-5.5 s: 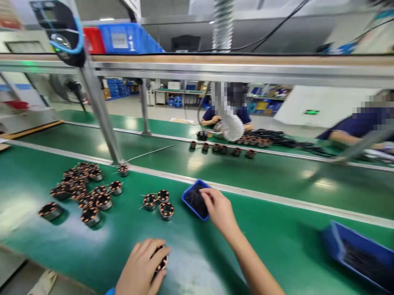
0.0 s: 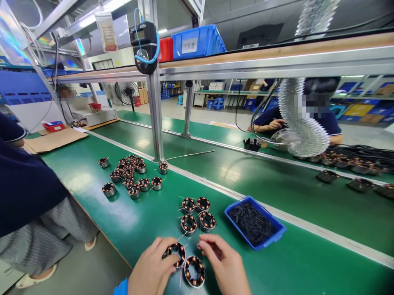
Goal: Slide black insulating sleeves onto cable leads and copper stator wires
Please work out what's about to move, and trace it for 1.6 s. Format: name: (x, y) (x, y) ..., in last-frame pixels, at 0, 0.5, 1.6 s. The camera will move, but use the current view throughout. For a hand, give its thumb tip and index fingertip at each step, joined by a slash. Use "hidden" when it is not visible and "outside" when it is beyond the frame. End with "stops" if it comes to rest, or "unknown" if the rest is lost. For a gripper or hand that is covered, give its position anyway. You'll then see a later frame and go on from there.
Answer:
left hand: (172, 263)/(180, 265) (172, 261)/(181, 265) (190, 265)/(186, 240)
right hand: (199, 242)/(198, 242) (191, 242)/(191, 242) (197, 258)/(195, 249)

